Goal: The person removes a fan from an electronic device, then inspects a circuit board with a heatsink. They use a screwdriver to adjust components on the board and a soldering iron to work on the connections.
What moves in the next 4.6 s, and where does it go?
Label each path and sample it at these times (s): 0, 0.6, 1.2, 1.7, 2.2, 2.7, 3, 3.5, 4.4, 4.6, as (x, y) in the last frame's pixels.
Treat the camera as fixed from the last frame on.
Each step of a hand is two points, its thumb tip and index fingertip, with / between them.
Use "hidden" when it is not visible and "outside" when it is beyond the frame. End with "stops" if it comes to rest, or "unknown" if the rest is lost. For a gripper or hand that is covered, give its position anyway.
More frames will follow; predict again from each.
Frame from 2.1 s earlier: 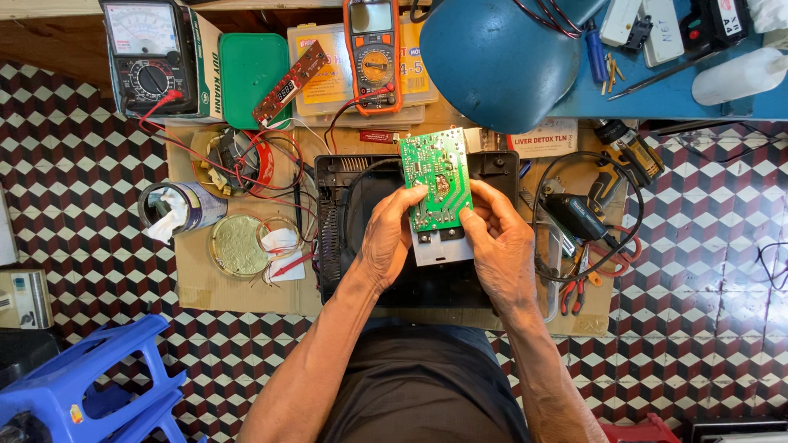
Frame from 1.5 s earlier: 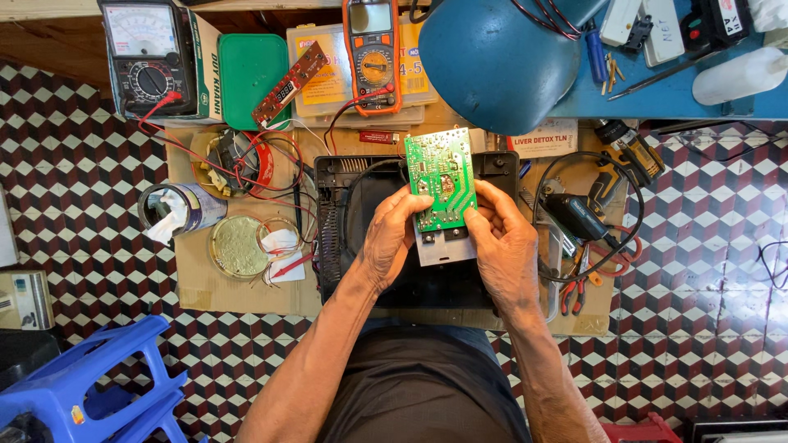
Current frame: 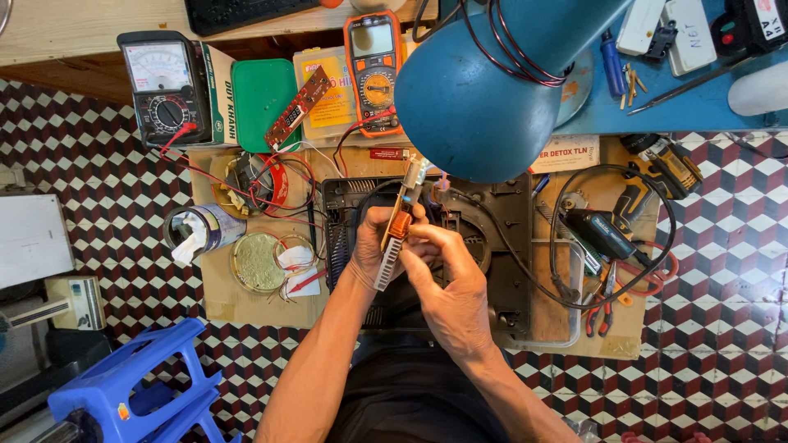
green circuit board with heatsink: (400, 224) (413, 217) (394, 210) (391, 212) (396, 217) (392, 216) (395, 217) (404, 215) (442, 210) (442, 213)
left hand: (391, 210)/(421, 213) (393, 172)/(435, 197) (409, 193)/(429, 208) (405, 189)/(424, 205) (406, 192)/(421, 207) (404, 193)/(417, 210) (400, 189)/(413, 207) (421, 196)/(432, 206) (408, 181)/(426, 173) (418, 181)/(431, 185)
right hand: (402, 255)/(410, 230) (402, 238)/(426, 197) (396, 240)/(406, 212) (395, 236)/(397, 209) (403, 236)/(405, 215) (396, 242)/(397, 216) (415, 239)/(430, 219) (425, 249)/(429, 239) (436, 223)/(445, 203) (434, 222)/(446, 202)

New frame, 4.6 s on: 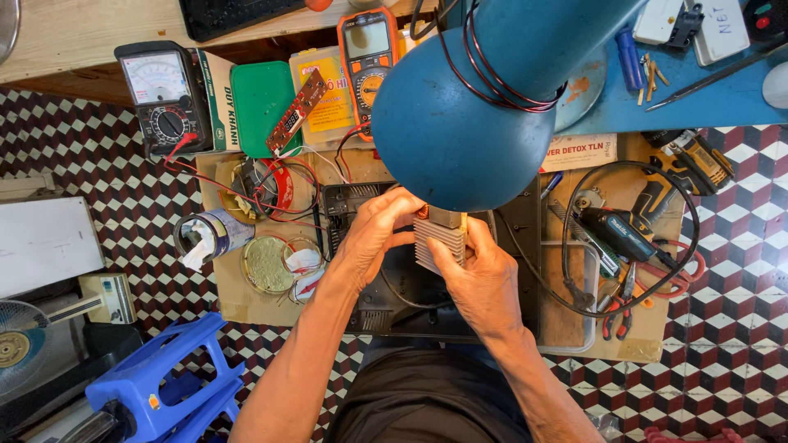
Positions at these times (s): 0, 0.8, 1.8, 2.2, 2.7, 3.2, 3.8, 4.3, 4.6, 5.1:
green circuit board with heatsink: (441, 231) (441, 233) (440, 234) (440, 236) (439, 235) (436, 229) (422, 249) (399, 268) (400, 290) (404, 310)
black power cord: hidden hidden hidden hidden hidden hidden (470, 231) (458, 247) (465, 215) (455, 202)
left hand: (414, 198)/(431, 199) (422, 187)/(435, 196) (413, 193)/(428, 196) (412, 195)/(426, 196) (416, 197)/(430, 198) (419, 208)/(434, 194) (428, 230)/(435, 221) (406, 252)/(408, 233) (408, 275)/(417, 259) (409, 294)/(433, 267)
right hand: (432, 242)/(446, 219) (428, 243)/(445, 216) (436, 243)/(442, 219) (437, 246)/(442, 222) (442, 246)/(440, 222) (441, 251)/(438, 225) (460, 256)/(483, 234) (441, 258)/(455, 238) (462, 221)/(479, 206) (459, 205)/(467, 191)

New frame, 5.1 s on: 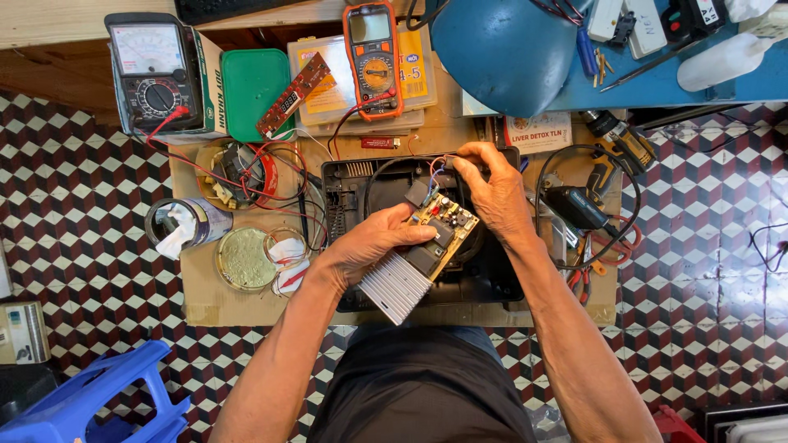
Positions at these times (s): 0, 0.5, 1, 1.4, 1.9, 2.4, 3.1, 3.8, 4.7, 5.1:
green circuit board with heatsink: (420, 255) (428, 232) (423, 229) (431, 234) (433, 234) (432, 232) (428, 237) (429, 234) (435, 228) (435, 227)
black power cord: (453, 161) (470, 157) (383, 159) stops
left hand: (430, 232)/(440, 218) (437, 205)/(442, 198) (432, 200)/(439, 199) (439, 202)/(443, 201) (444, 206)/(441, 203) (439, 202)/(438, 203) (430, 193)/(427, 214) (436, 202)/(435, 210) (407, 169)/(440, 189) (401, 170)/(428, 197)
right hand: (457, 163)/(462, 153) (478, 171)/(478, 150) (486, 191)/(468, 180) (483, 192)/(473, 178) (483, 194)/(472, 181) (482, 195)/(472, 182) (479, 195)/(467, 183) (473, 202)/(469, 182) (468, 208)/(484, 168) (466, 205)/(485, 168)

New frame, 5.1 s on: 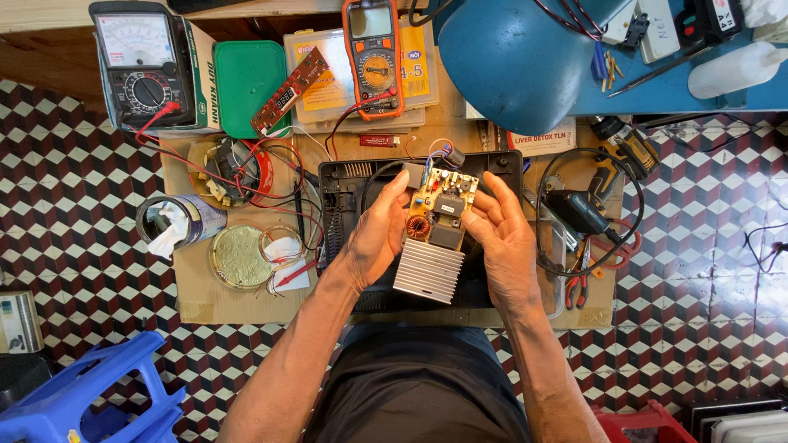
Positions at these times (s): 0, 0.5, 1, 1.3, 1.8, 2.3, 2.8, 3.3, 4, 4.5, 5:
green circuit board with heatsink: (435, 234) (463, 207) (475, 201) (478, 202) (480, 203) (478, 204) (482, 207) (477, 212) (468, 212) (470, 233) (471, 240)
left hand: (401, 174)/(428, 201) (416, 181)/(447, 173) (430, 167)/(441, 150) (444, 169)/(451, 152) (450, 170)/(451, 151) (454, 175)/(451, 153) (458, 177)/(456, 158) (451, 176)/(453, 163) (443, 177)/(444, 164) (438, 188)/(442, 175) (439, 194)/(444, 186)
right hand: (467, 213)/(487, 174) (475, 195)/(462, 169) (513, 184)/(457, 168) (516, 188)/(469, 174) (518, 192)/(484, 183) (515, 191)/(469, 177) (518, 192)/(468, 178) (513, 194)/(468, 182) (503, 194)/(452, 182) (501, 212)/(452, 200) (500, 218)/(450, 209)

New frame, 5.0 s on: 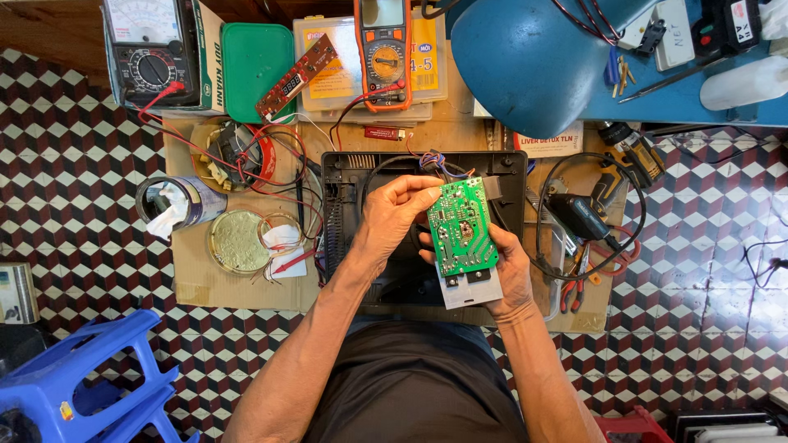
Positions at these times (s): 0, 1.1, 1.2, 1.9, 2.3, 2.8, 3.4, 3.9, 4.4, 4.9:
green circuit board with heatsink: (464, 240) (476, 233) (476, 234) (475, 236) (476, 235) (476, 234) (475, 234) (469, 236) (469, 250) (509, 291)
left hand: (434, 193)/(441, 185) (446, 207)/(452, 161) (446, 207)/(453, 160) (441, 209)/(451, 162) (441, 214)/(451, 160) (445, 215)/(451, 157) (445, 214)/(452, 154) (445, 206)/(448, 162) (445, 219)/(446, 173) (477, 266)/(462, 221)
right hand: (494, 220)/(445, 208) (511, 215)/(463, 196) (513, 215)/(465, 195) (512, 217)/(463, 198) (512, 216)/(468, 197) (512, 218)/(468, 199) (513, 217)/(466, 199) (505, 219)/(461, 201) (505, 227)/(460, 208) (548, 273)/(488, 276)

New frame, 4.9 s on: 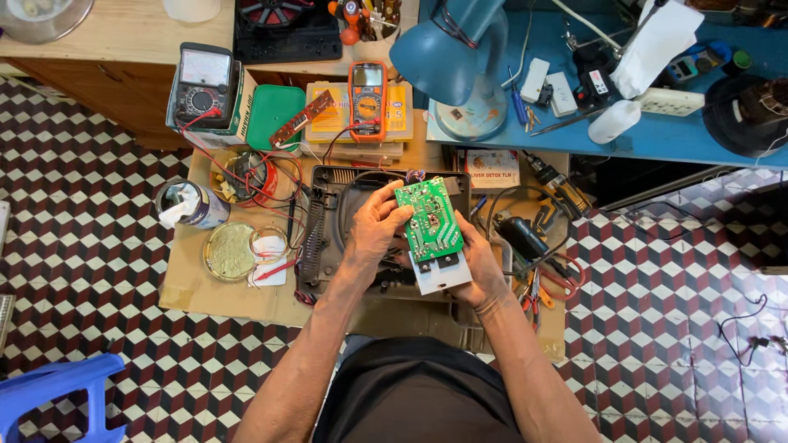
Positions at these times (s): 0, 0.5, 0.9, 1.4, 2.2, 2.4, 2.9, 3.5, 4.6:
green circuit board with heatsink: (432, 234) (442, 232) (436, 200) (433, 178) (433, 169) (433, 170) (416, 171) (387, 183) (383, 192)
left hand: (408, 211)/(403, 185) (415, 209)/(407, 183) (402, 170)/(407, 160) (401, 150)/(405, 141) (398, 136)/(408, 128) (399, 136)/(408, 131) (393, 152)/(401, 150) (361, 166)/(387, 163) (359, 170)/(382, 169)
right hand: (458, 211)/(414, 211) (466, 207)/(422, 214) (458, 176)/(418, 183) (456, 154)/(419, 161) (456, 147)/(421, 152) (457, 148)/(422, 152) (422, 166)/(415, 165) (427, 193)/(434, 174) (406, 195)/(402, 191)

